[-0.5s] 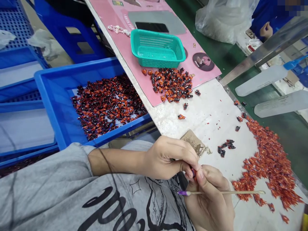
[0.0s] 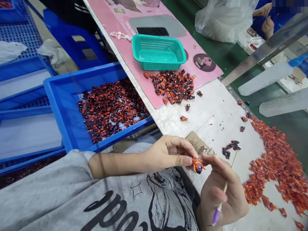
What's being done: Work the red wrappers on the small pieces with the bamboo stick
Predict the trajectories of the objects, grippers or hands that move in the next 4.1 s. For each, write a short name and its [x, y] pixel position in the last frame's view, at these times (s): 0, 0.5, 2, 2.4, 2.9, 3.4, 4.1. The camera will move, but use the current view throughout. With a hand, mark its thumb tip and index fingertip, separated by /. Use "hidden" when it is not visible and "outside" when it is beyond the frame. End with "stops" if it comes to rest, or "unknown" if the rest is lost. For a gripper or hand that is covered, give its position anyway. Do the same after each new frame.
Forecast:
bamboo stick with purple end: [216, 191] [206, 184] [198, 176] [199, 177] [200, 182] [199, 181] [214, 180]
small black plastic piece: [199, 168] [196, 180] [187, 175] [188, 176] [190, 181] stops
small red wrapper piece: [196, 164] [201, 181] [192, 177] [193, 178] [195, 183] [193, 181] [195, 177]
left hand: [197, 164]/[195, 161] [194, 184]/[198, 175] [181, 175]/[170, 171] [180, 176]/[169, 173] [180, 178]/[171, 178] [179, 178]/[171, 176] [189, 180]/[184, 177]

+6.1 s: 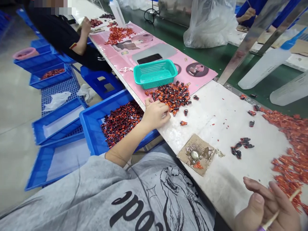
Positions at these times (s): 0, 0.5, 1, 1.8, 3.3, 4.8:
bamboo stick with purple end: [279, 212] outside outside [218, 174] [219, 173] [222, 180]
small black plastic piece: hidden hidden [252, 127] [182, 153] [184, 155] [187, 161]
left hand: [169, 111]/[166, 116] [238, 139]/[249, 144] [236, 134]/[236, 140] [185, 154]/[186, 152] [187, 156]/[188, 150] [189, 164]/[193, 157]
right hand: [255, 191]/[271, 181] outside [266, 226]/[258, 204] [204, 163]/[202, 163] [205, 161]/[202, 161] [210, 167]/[207, 166]

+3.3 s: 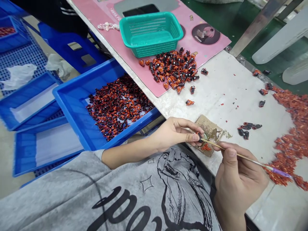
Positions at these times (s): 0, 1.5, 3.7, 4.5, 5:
bamboo stick with purple end: [245, 158] [252, 165] hidden hidden hidden
small black plastic piece: [199, 138] [203, 145] hidden hidden hidden
left hand: [206, 139]/[201, 133] [206, 148]/[210, 140] unknown
right hand: [226, 145]/[221, 145] [234, 152]/[230, 150] unknown

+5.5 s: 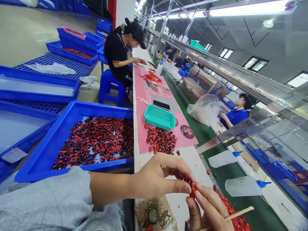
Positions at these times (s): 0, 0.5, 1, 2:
bamboo stick with purple end: [226, 219] outside outside [186, 230]
small black plastic piece: [191, 186] [183, 197] [178, 212] outside
small red wrapper piece: [194, 190] [186, 199] [182, 215] outside
left hand: [196, 196]/[195, 188] [190, 203]/[187, 199] [183, 230]/[177, 216] outside/[153, 226]
right hand: [191, 194]/[192, 190] [178, 200]/[185, 195] [181, 229]/[192, 202] outside/[157, 213]

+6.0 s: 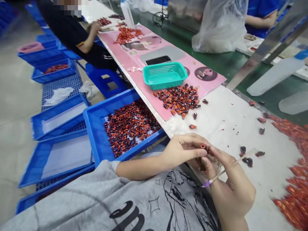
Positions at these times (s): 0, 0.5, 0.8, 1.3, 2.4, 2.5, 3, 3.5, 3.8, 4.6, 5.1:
bamboo stick with purple end: [226, 169] [236, 187] [232, 188] [235, 188] [249, 177] [249, 177] [252, 181] [257, 188] [263, 192] [256, 190] [259, 189]
small black plastic piece: [204, 149] [195, 145] [195, 143] [193, 142] [197, 145] [195, 142] [207, 159] [209, 161] [210, 164] [209, 165] [209, 167]
left hand: [211, 154]/[210, 148] [199, 147]/[200, 140] [199, 145]/[201, 140] [196, 143]/[197, 139] [198, 147]/[200, 144] [195, 144]/[199, 141] [210, 160]/[211, 156] [212, 162]/[212, 157] [216, 167]/[213, 161] [215, 162]/[211, 160] [214, 167]/[213, 164]
right hand: [208, 159]/[210, 148] [217, 171]/[215, 167] [216, 173]/[211, 169] [219, 172]/[212, 169] [238, 165]/[230, 165] [238, 165]/[231, 165] [239, 168]/[229, 166] [237, 174]/[229, 170] [242, 177]/[234, 174] [238, 177]/[229, 175] [246, 175]/[237, 174]

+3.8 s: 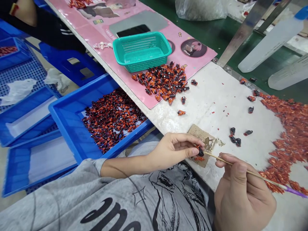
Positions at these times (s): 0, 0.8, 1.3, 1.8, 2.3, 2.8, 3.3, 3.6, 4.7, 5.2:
bamboo stick with purple end: [255, 175] [248, 173] [251, 173] [248, 172] [246, 168] [245, 168] outside [283, 195] [248, 208] [246, 205]
small black plastic piece: [200, 151] [198, 153] [198, 156] [200, 159] [200, 158] [199, 159] [195, 143] [200, 146] [208, 175] [213, 166]
small red wrapper piece: hidden hidden hidden hidden hidden hidden hidden hidden [214, 171] [220, 166]
left hand: [206, 154]/[204, 147] [205, 151]/[201, 147] [204, 156]/[204, 150] [206, 159]/[206, 152] [206, 158]/[207, 152] [205, 160]/[207, 153] [199, 146]/[195, 137] [204, 149]/[198, 139] [214, 180]/[212, 169] [222, 172]/[218, 162]
right hand: [233, 161]/[226, 159] [230, 161]/[220, 160] [238, 160]/[228, 158] [233, 160]/[222, 158] [234, 158]/[224, 157] [234, 159]/[225, 158] outside [262, 177]/[259, 177] [220, 183]/[215, 176] [212, 171]/[227, 166]

